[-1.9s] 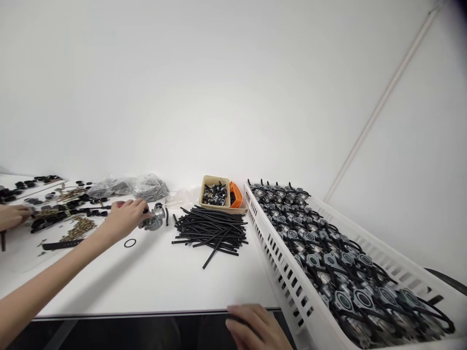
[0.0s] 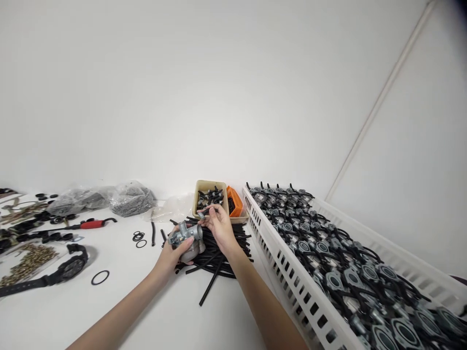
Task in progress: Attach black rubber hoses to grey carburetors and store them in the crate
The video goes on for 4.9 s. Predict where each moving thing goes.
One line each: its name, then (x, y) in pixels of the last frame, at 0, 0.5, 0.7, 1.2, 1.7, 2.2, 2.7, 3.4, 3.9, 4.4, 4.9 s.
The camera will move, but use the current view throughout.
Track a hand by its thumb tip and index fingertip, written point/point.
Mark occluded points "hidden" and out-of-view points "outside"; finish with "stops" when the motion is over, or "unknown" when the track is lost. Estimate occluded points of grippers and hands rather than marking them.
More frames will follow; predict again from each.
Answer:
grey metal carburetor: (187, 240) (185, 247) (186, 249) (186, 250) (185, 251) (186, 251) (188, 253) stops
carburetor cap with curved black rubber elbow: (205, 212) (200, 227) stops
left hand: (194, 235)/(190, 228) (195, 250)/(186, 235) (196, 252)/(188, 235) (196, 253)/(187, 237) (196, 253)/(187, 238) (196, 253)/(187, 240) (198, 250)/(193, 238) (199, 250)/(192, 245) (198, 251)/(192, 248) (198, 252)/(190, 249) (198, 253)/(194, 245)
right hand: (209, 207)/(209, 207) (193, 236)/(194, 223) (192, 237)/(193, 224) (192, 239)/(193, 225) (190, 241)/(193, 228) (189, 242)/(193, 229) (194, 236)/(194, 227) (194, 237)/(194, 227) (195, 235)/(194, 227) (193, 238)/(193, 227) (189, 240)/(190, 235)

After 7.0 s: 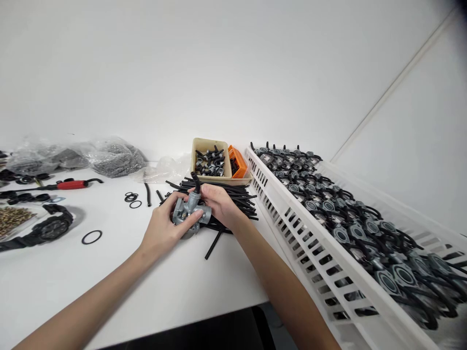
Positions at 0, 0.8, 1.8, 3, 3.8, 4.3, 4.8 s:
grey metal carburetor: (190, 214) (191, 215) (190, 214) (192, 215) (191, 214) (190, 214) (187, 232)
carburetor cap with curved black rubber elbow: (196, 183) (204, 191) (196, 184) (203, 189) (201, 187) (200, 187) (201, 191)
left hand: (202, 210)/(189, 206) (203, 215)/(193, 206) (202, 211)/(190, 206) (204, 215)/(195, 202) (203, 212)/(190, 208) (202, 210)/(191, 208) (188, 208)/(202, 213)
right hand: (201, 188)/(193, 194) (191, 202)/(185, 191) (194, 199)/(188, 187) (190, 204)/(185, 195) (197, 200)/(190, 197) (194, 198)/(188, 195) (200, 193)/(189, 190)

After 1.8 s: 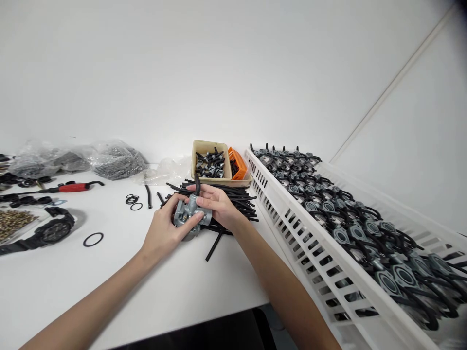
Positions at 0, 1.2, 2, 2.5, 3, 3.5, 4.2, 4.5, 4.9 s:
grey metal carburetor: (190, 216) (193, 217) (192, 216) (191, 216) (188, 234) (191, 216) (182, 206) (181, 202) (184, 198)
left hand: (203, 213)/(190, 208) (204, 217)/(195, 204) (203, 213)/(191, 209) (203, 212)/(192, 210) (189, 210)/(203, 215) (201, 213)/(193, 206) (190, 207)/(177, 189) (187, 206)/(175, 186) (186, 209)/(173, 180)
right hand: (194, 201)/(189, 189) (190, 206)/(186, 197) (198, 202)/(191, 199) (195, 200)/(189, 197) (201, 195)/(190, 192) (198, 195)/(196, 195) (197, 192)/(197, 195) (181, 209)/(192, 176) (174, 216)/(188, 180)

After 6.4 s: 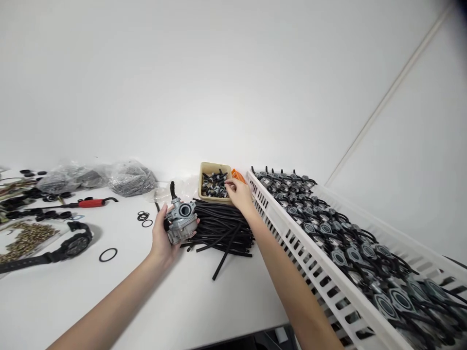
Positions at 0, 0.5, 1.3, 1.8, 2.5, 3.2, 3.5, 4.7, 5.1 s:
grey metal carburetor: (181, 221) (168, 213) (173, 214) (176, 216) (176, 217) (174, 216) (173, 216) (185, 222) (186, 223)
carburetor cap with curved black rubber elbow: (173, 191) (156, 187) (162, 186) (166, 188) (165, 187) (162, 187) (161, 187) (183, 190) (183, 191)
long black rubber hose: hidden (218, 215) (234, 201) (234, 203) (224, 216) (225, 243) (224, 233) (210, 212) (203, 208)
left hand: (171, 205)/(185, 204) (157, 202)/(172, 201) (165, 203)/(172, 202) stops
right hand: (226, 186)/(222, 185) (214, 216)/(214, 218) (250, 192)/(249, 183) (226, 199)/(226, 193) (193, 223)/(195, 224) (184, 229)/(191, 231) (186, 229)/(191, 224) (196, 222)/(210, 208) (195, 222)/(201, 207)

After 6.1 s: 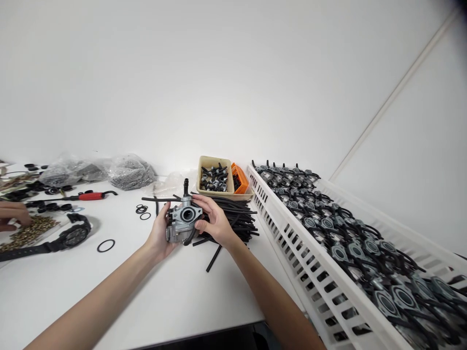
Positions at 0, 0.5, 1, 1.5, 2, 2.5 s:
grey metal carburetor: (184, 221) (186, 222) (190, 220) (179, 208) (176, 206) (175, 208)
long black rubber hose: (177, 200) (176, 204) (176, 219) (193, 221) (194, 217) (196, 215)
left hand: (174, 205)/(190, 208) (172, 203)/(192, 208) (182, 208)/(190, 203) (185, 204)/(177, 192) (183, 204)/(168, 191) (181, 203)/(171, 193)
right hand: (192, 224)/(192, 196) (197, 229)/(196, 192) (202, 220)/(199, 190) (210, 200)/(205, 201) (193, 220)/(191, 218) (198, 216)/(193, 217)

